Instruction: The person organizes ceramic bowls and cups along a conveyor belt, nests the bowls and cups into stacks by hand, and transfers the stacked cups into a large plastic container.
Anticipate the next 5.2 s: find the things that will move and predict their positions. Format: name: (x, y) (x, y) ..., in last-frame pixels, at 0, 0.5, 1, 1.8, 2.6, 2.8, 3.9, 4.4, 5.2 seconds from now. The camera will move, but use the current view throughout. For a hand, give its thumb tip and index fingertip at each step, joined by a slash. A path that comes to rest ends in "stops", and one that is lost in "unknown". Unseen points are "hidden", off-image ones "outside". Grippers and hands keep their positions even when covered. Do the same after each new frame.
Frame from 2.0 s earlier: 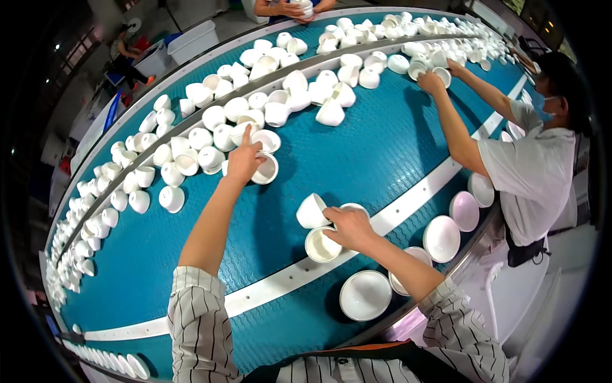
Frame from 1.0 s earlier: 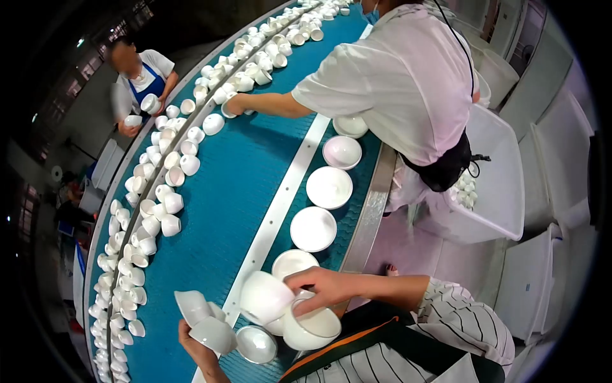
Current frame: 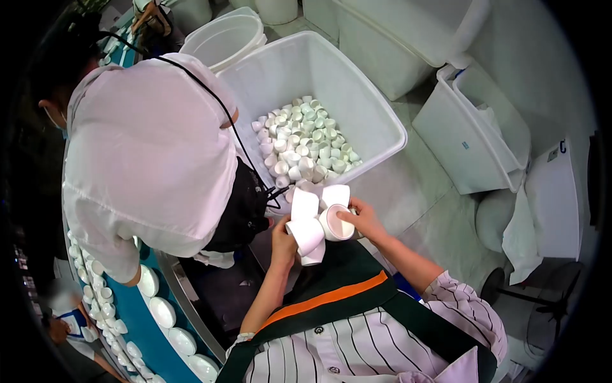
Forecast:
bunch of white cups: (306, 228) (307, 155) hidden hidden hidden hidden hidden hidden hidden
bunch of white cups: (336, 213) (329, 149) hidden hidden hidden hidden hidden hidden hidden
stack of white cups: hidden hidden hidden hidden hidden (114, 346) (130, 325) (121, 311) (121, 290)
white ceramic cup: hidden hidden hidden hidden hidden hidden (101, 314) (113, 300) (115, 290)
white cup with dark rim: hidden hidden hidden hidden hidden hidden (85, 289) (85, 289) (102, 288)
left hand: (307, 227)/(303, 218) (308, 154)/(302, 153) (326, 174)/(324, 176) (299, 364)/(292, 359) (174, 368)/(173, 363) (152, 369)/(150, 363) (132, 331)/(124, 329) (121, 316)/(115, 315) (121, 295)/(115, 293)
right hand: (340, 215)/(339, 207) (331, 150)/(332, 149) (329, 166)/(325, 169) (268, 371)/(268, 371) (133, 358)/(128, 357) (119, 349)/(110, 344) (103, 315)/(100, 317) (108, 297)/(109, 299) (109, 288)/(100, 286)

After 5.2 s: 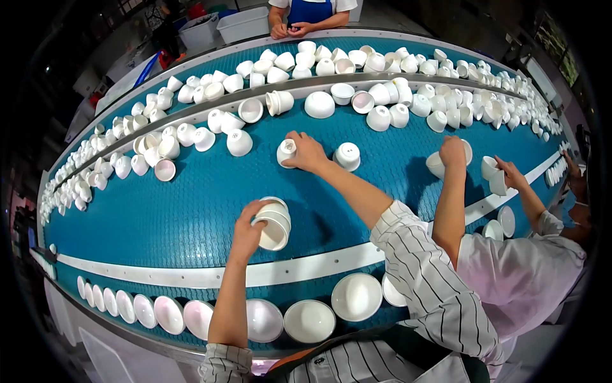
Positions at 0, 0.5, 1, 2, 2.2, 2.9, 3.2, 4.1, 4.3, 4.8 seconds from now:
stack of white cups: (273, 225) (329, 272) (380, 294) (515, 301) (506, 308) hidden hidden hidden hidden hidden
white ceramic cup: (274, 206) (357, 243) (406, 282) hidden hidden hidden hidden hidden hidden hidden
white cup with dark rim: (289, 153) (383, 213) (461, 262) outside outside hidden hidden hidden hidden hidden
left hand: (262, 223)/(269, 202) (303, 275)/(318, 244) (357, 282)/(374, 267) (517, 303)/(514, 298) (506, 307)/(503, 303) unknown
right hand: (288, 158)/(296, 134) (398, 188)/(364, 192) (466, 253)/(442, 247) outside outside outside (546, 331)/(544, 323) (515, 199)/(505, 179) (513, 164)/(501, 149) (465, 25)/(464, 18)

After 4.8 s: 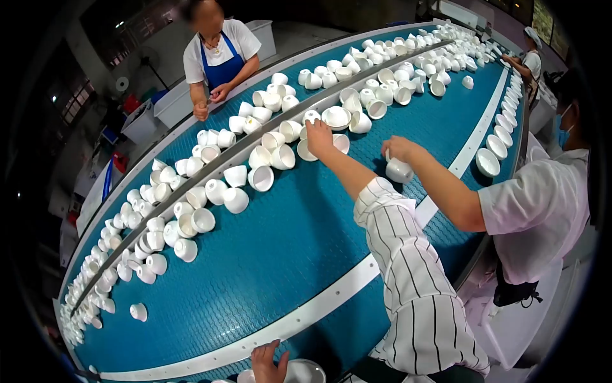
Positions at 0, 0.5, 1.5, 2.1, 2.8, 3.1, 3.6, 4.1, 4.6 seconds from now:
stack of white cups: (310, 148) (326, 207) (389, 200) (409, 197) (405, 190) (402, 189) (424, 165) (506, 128) (557, 150)
bunch of white printed cups: hidden hidden (363, 120) (376, 102) (348, 117) (357, 121) (431, 118) (519, 121) (557, 166)
left hand: (286, 354)/(278, 343) (335, 249)/(310, 232) (383, 200)/(373, 183) (401, 202)/(395, 182) (400, 195)/(389, 180) (398, 194)/(385, 180) (421, 167)/(411, 158) (505, 123)/(501, 124) (558, 146)/(554, 150)
right hand: (312, 135)/(309, 126) (327, 198)/(316, 192) (357, 123)/(360, 112) (380, 100)/(376, 104) (346, 111)/(345, 109) (355, 115)/(351, 112) (431, 112)/(426, 116) (517, 112)/(510, 116) (559, 163)/(557, 164)

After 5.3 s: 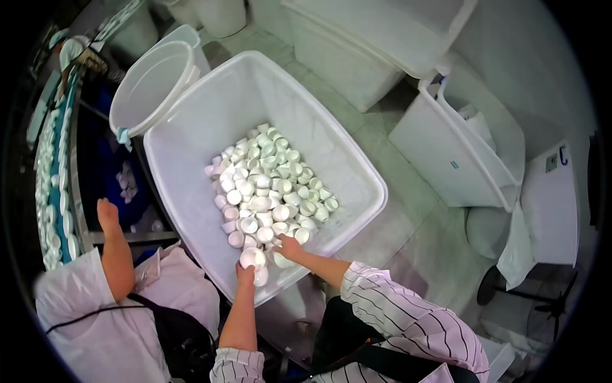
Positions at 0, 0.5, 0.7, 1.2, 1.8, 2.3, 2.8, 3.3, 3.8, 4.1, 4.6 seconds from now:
left hand: (254, 266)/(242, 258) (300, 326)/(298, 321) (303, 375)/(298, 371) outside outside outside outside outside outside outside outside
right hand: (272, 250)/(278, 238) (272, 287)/(268, 281) (268, 346)/(265, 345) outside outside outside outside outside (167, 326)/(172, 327) (173, 330)/(178, 329) (157, 323)/(161, 321)

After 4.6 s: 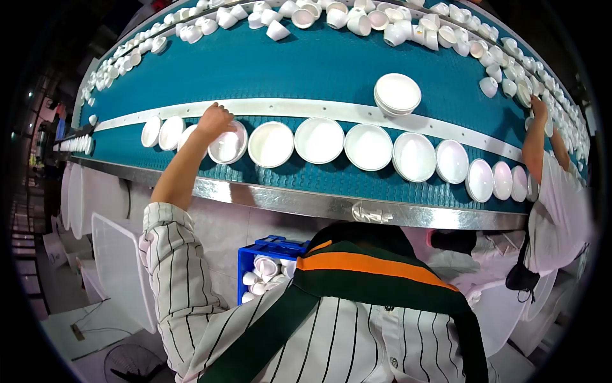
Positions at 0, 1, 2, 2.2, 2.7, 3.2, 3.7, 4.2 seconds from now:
white ceramic bowl: (318, 140) (326, 134) (355, 269) (358, 269) (402, 264) (454, 244) (499, 237) (519, 229)
stack of white bowls: (397, 94) (397, 94) (397, 94) (397, 94) (408, 106) (407, 177) (443, 222) (463, 232)
left hand: (233, 132)/(226, 123) (308, 120)/(307, 114) (346, 283)/(339, 277) (348, 282)/(341, 276) (395, 272)/(391, 266) (455, 249)/(448, 238) (501, 235)/(497, 225) (521, 224)/(519, 210)
right hand: (414, 259)/(411, 259) (463, 135)/(460, 123) (316, 134)/(313, 129) (338, 119)/(335, 110) (460, 124)/(455, 123) (509, 199)/(499, 190) (523, 226)/(512, 219) (525, 226)/(517, 222)

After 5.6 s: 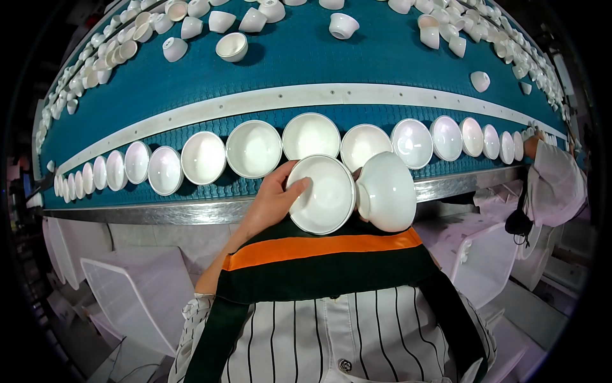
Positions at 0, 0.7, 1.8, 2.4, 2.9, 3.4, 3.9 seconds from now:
white ceramic bowl: (320, 194) (376, 196) (345, 274) hidden hidden hidden hidden
stack of white bowls: (386, 191) (430, 187) (417, 215) (457, 201) (490, 180) (496, 172) (506, 175)
left hand: (311, 183)/(310, 166) (360, 197)/(364, 164) (346, 278)/(342, 284) (342, 266)/(334, 262) (478, 126)/(472, 108) (468, 127)/(470, 115) (481, 134)/(483, 124)
right hand: (375, 186)/(350, 178) (423, 186)/(399, 179) (413, 203)/(406, 198) (470, 193)/(461, 184) (501, 179)/(495, 170) (506, 173)/(500, 165) (515, 175)/(509, 167)

